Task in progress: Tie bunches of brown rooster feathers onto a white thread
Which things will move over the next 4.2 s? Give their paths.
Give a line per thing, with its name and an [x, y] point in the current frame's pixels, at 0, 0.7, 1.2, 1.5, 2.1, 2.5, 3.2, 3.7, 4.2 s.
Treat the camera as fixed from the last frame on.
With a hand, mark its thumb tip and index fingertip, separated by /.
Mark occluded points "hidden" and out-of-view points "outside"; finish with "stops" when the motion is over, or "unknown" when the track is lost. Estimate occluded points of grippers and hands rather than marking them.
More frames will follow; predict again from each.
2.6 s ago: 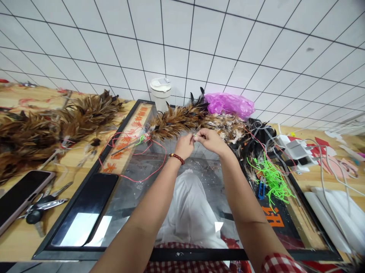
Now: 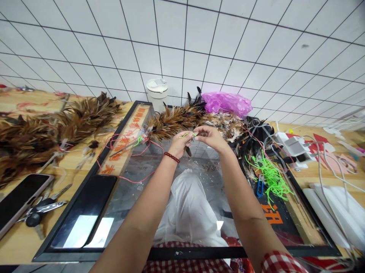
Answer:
brown feather bunch with green tie: [188, 148] [190, 139] [190, 137] [192, 138] [195, 137] stops
short green string: [193, 136] [187, 138] [185, 134] [186, 137] [189, 136] [190, 136] [198, 139] hidden hidden
right hand: [194, 137]/[194, 134] [196, 135]/[194, 137] [190, 134]/[190, 136] [191, 133]/[191, 132] [195, 128]/[197, 131] [197, 130]/[199, 132] [204, 136]/[200, 134] [199, 136]/[198, 139] [198, 137]/[196, 138]

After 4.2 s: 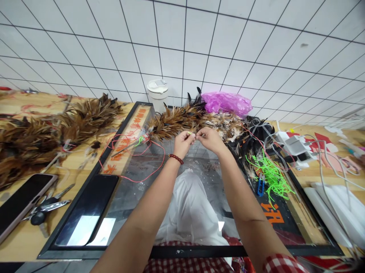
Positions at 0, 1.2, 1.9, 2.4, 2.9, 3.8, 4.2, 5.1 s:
brown feather bunch with green tie: [195, 138] [194, 138] [199, 125] [210, 121] [161, 147] stops
short green string: hidden [193, 141] [198, 141] [194, 127] [147, 157] stops
left hand: [196, 135]/[194, 137] [193, 132]/[193, 137] [199, 137]/[197, 140] [190, 130]/[192, 134] [187, 132]/[187, 132] [185, 132]/[185, 130] [189, 132]/[190, 130] [192, 134]/[190, 134]
right hand: [198, 137]/[196, 138] [194, 134]/[198, 135] [201, 133]/[203, 129] [202, 122]/[203, 120] [185, 131]/[185, 127] [197, 135]/[193, 133] [198, 130]/[200, 134] [195, 133]/[195, 135]

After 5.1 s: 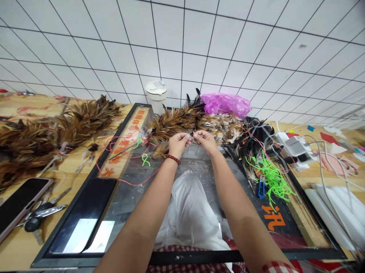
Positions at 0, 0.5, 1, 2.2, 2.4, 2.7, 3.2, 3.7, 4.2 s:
small bunch of brown feathers: [191, 137] [190, 141] [189, 140] [183, 139] [182, 140] [186, 138] [187, 140] [191, 141] [192, 146]
left hand: [191, 135]/[190, 136] [193, 136]/[191, 137] [189, 134]/[188, 134] [182, 129]/[181, 132] [183, 130]/[182, 133] [185, 131]/[184, 134] [188, 132]/[187, 135] [188, 133]/[188, 134] [191, 134]/[190, 134]
right hand: [194, 135]/[194, 136] [190, 140]/[192, 138] [191, 138]/[194, 139] [194, 139]/[189, 133] [195, 136]/[191, 135] [191, 137]/[189, 137] [197, 131]/[194, 133] [193, 137]/[194, 141] [190, 141]/[192, 144]

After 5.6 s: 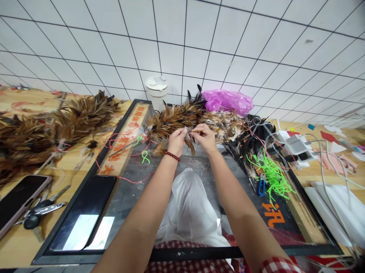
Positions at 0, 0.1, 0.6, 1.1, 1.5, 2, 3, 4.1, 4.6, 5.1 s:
left hand: [189, 128]/[188, 130] [189, 129]/[187, 130] [190, 130]/[189, 130] [191, 132]/[192, 134] [195, 134]/[194, 139] [184, 126]/[185, 131] [186, 127]/[186, 129] [192, 131]/[192, 134] stops
right hand: [192, 133]/[193, 132] [191, 134]/[191, 133] [190, 136]/[190, 135] [195, 130]/[193, 131] [195, 132]/[193, 131] [193, 141]/[194, 140] [187, 135]/[188, 139] [192, 130]/[193, 132] [191, 131]/[192, 134] [192, 132]/[189, 131]

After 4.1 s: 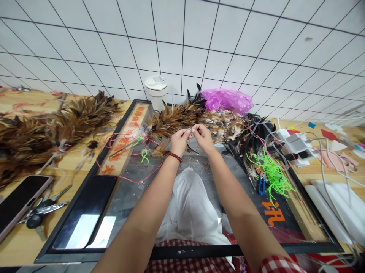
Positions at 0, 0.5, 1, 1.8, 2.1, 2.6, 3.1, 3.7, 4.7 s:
small bunch of brown feathers: [189, 141] [189, 141] [189, 141] [182, 142] [181, 142] [185, 139] [184, 141] [186, 142] [188, 142]
left hand: [191, 130]/[192, 133] [191, 129]/[191, 134] [192, 130]/[192, 136] [180, 123]/[181, 128] [181, 124]/[182, 129] [188, 127]/[188, 131] [186, 127]/[185, 129] [188, 129]/[187, 129] [191, 130]/[191, 133]
right hand: [192, 129]/[193, 131] [191, 131]/[192, 133] [192, 131]/[189, 130] [192, 155]/[191, 149] [189, 152]/[189, 153] [192, 131]/[193, 130] [185, 143]/[183, 144] [188, 133]/[188, 131] [193, 132]/[188, 128]

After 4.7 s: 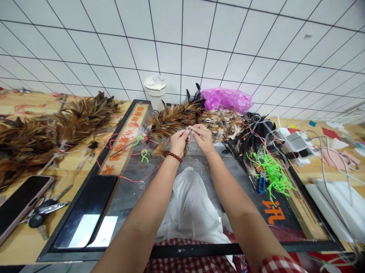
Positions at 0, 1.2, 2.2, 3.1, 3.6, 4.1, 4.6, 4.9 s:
right hand: [192, 131]/[188, 127] [196, 127]/[191, 127] [193, 130]/[192, 131] [204, 138]/[202, 136] [205, 137]/[201, 131] [204, 135]/[206, 138] [207, 132]/[204, 129] [197, 132]/[201, 127]

